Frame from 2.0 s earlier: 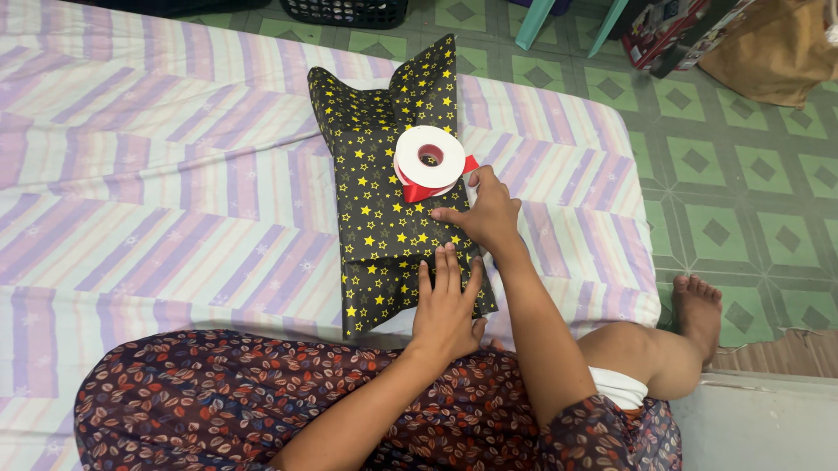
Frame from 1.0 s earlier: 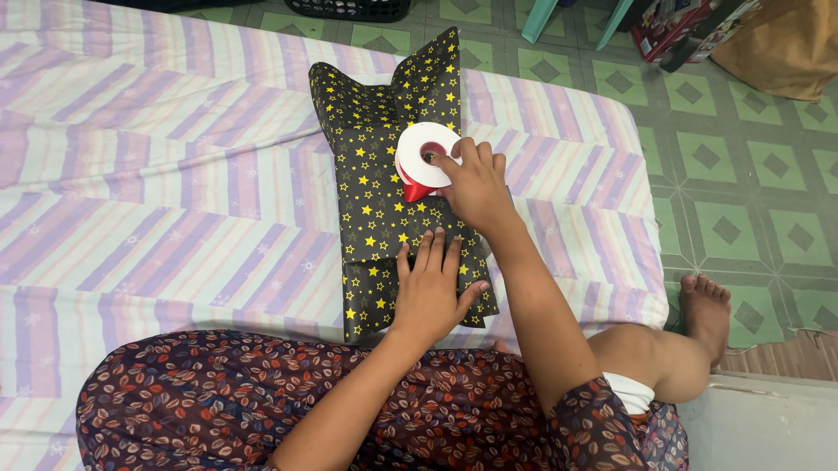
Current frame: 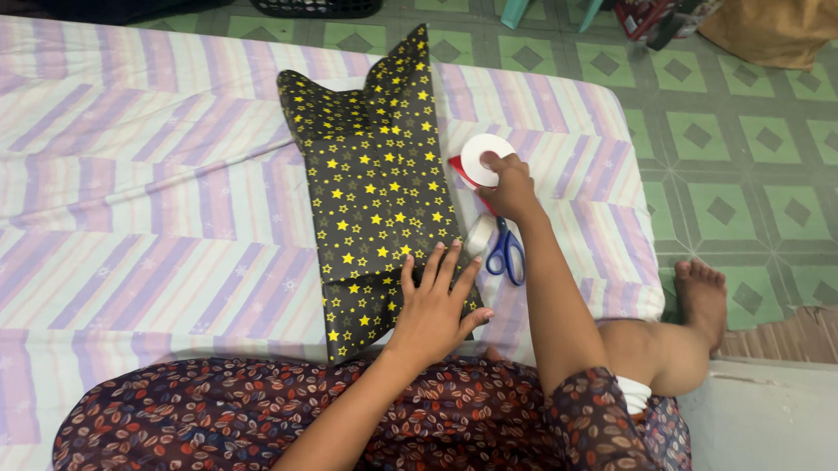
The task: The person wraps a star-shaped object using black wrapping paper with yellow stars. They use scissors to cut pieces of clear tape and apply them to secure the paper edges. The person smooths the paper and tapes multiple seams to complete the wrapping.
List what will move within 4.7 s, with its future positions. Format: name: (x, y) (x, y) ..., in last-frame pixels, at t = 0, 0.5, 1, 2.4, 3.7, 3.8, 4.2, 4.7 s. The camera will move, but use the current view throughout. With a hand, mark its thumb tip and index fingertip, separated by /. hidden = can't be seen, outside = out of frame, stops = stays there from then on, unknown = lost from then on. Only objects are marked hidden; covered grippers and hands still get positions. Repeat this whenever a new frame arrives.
roll of clear tape: (481, 235) (476, 239) (488, 240) (484, 236) (478, 223) (476, 223) (461, 244) (492, 267)
left hand: (492, 311)/(475, 259) (487, 318)/(471, 265) (403, 239)/(359, 206) (464, 273)/(428, 214) (461, 261)/(451, 230) (459, 258)/(446, 220) (457, 263)/(446, 227) (451, 285)/(435, 234)
right hand: (483, 192)/(484, 160) (493, 234)/(471, 216) (500, 228)/(493, 216) (491, 235)/(493, 224) (483, 202)/(483, 184) (480, 202)/(480, 184) (471, 226)/(454, 204) (454, 268)/(453, 276)

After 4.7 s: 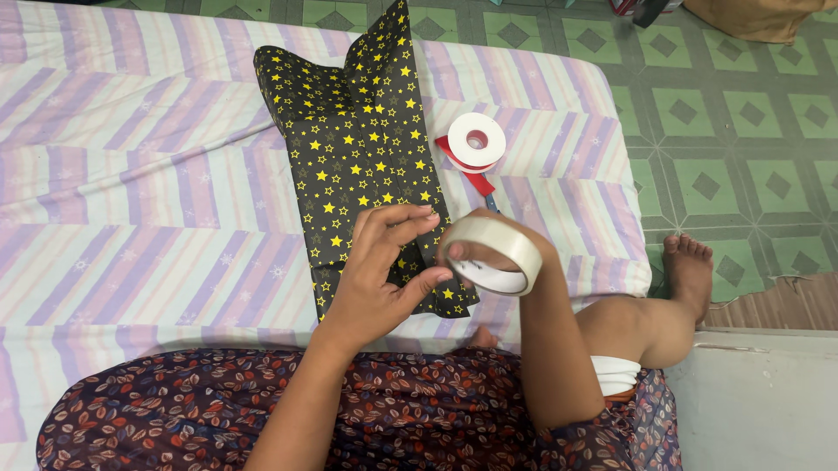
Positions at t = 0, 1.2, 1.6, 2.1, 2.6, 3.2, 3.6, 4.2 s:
roll of clear tape: (491, 255) (476, 251) (470, 251) (449, 245) (432, 264) (454, 228) (433, 253) (420, 289)
blue-handled scissors: (491, 207) (491, 207) (491, 207) (491, 207) (491, 207) (491, 207) (494, 218) (496, 224)
left hand: (449, 274)/(433, 221) (444, 274)/(435, 252) (425, 254)/(428, 245) (397, 242)/(389, 235) (399, 248)/(394, 242) (422, 262)/(368, 230) (416, 257)/(381, 228) (401, 276)/(424, 209)
right hand: (451, 256)/(449, 265) (455, 267)/(473, 304) (445, 262)/(463, 303) (419, 249)/(436, 295) (418, 241)/(408, 221) (463, 189)/(454, 187) (431, 221)/(421, 213) (491, 239)/(507, 222)

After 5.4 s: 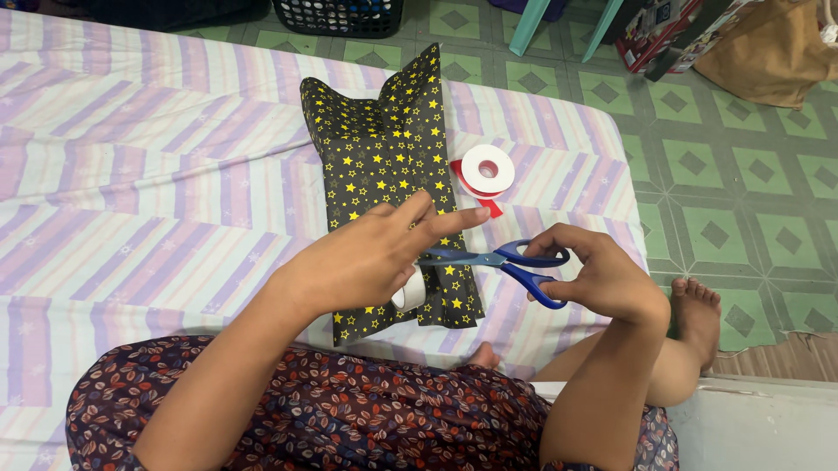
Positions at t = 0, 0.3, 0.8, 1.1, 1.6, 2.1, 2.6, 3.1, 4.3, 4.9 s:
roll of clear tape: (409, 289) (406, 292) (408, 294) (408, 291) (412, 292) (414, 292) (438, 260) (473, 249) (480, 161) (480, 161)
blue-handled scissors: (500, 260) (499, 259) (500, 257) (500, 257) (502, 257) (500, 258) (502, 240) (490, 243) stops
left hand: (405, 263)/(479, 208) (405, 268)/(484, 208) (407, 269)/(480, 205) (407, 271)/(479, 203) (411, 272)/(482, 204) (413, 268)/(485, 204) (429, 232)/(492, 171) (473, 222)/(524, 154) (424, 238)/(364, 167) (448, 253)/(386, 185)
right hand: (539, 293)/(530, 259) (538, 289)/(529, 256) (538, 288)/(529, 254) (538, 287)/(528, 253) (539, 287)/(530, 253) (538, 285)/(530, 256) (502, 255)/(508, 241) (489, 263)/(484, 250) (455, 187)/(455, 167) (457, 195)/(449, 192)

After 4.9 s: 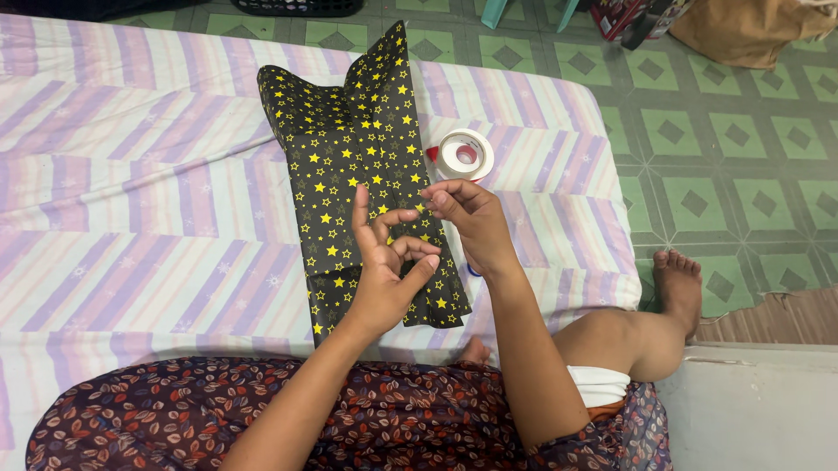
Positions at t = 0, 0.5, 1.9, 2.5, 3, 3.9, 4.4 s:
left hand: (431, 259)/(360, 189) (387, 228)/(378, 187) (465, 266)/(433, 193) (364, 210)/(293, 176) (410, 218)/(403, 185) (432, 239)/(422, 186) (439, 251)/(423, 184)
right hand: (437, 194)/(429, 191) (550, 167)/(545, 167) (445, 208)/(473, 170) (429, 217)/(489, 157) (430, 214)/(491, 157) (473, 191)/(471, 187) (434, 219)/(433, 212)

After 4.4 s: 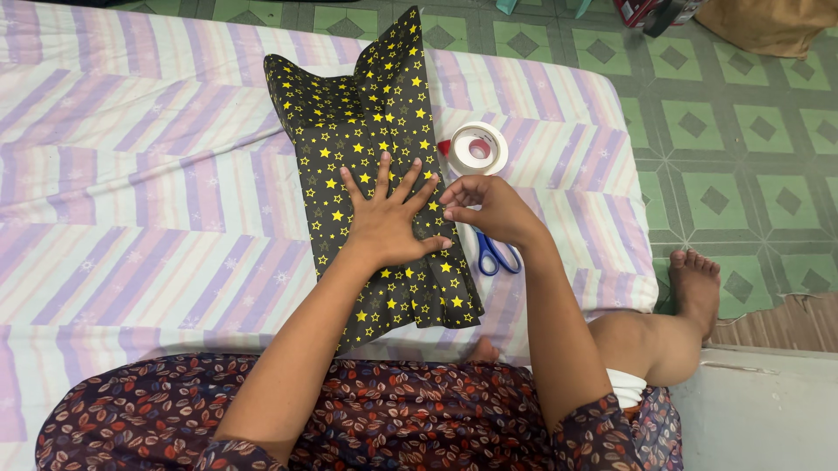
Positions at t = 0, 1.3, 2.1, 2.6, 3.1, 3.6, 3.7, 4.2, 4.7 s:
right hand: (446, 215)/(444, 208) (451, 231)/(446, 215) (444, 235)/(460, 158) (436, 225)/(481, 166) (430, 203)/(479, 161) (435, 214)/(485, 173) (437, 205)/(486, 171) (443, 223)/(491, 190) (442, 223)/(481, 189)

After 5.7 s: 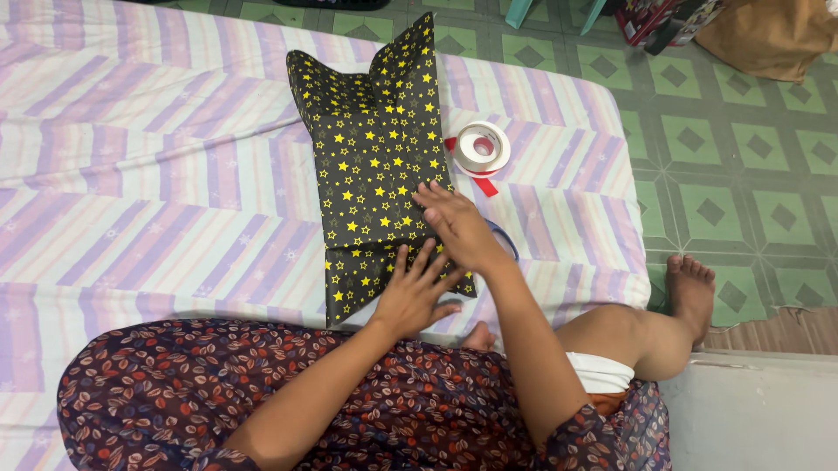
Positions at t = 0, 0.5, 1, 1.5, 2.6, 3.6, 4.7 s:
left hand: (459, 306)/(462, 265) (419, 214)/(406, 186) (429, 186)/(424, 149) (437, 143)/(427, 107) (418, 130)/(425, 92) (417, 104)/(412, 63) (426, 160)/(423, 124)
right hand: (425, 211)/(415, 194) (437, 202)/(423, 179) (457, 193)/(446, 174) (440, 202)/(433, 181) (397, 124)/(424, 101) (402, 118)/(428, 103) (468, 185)/(453, 175)

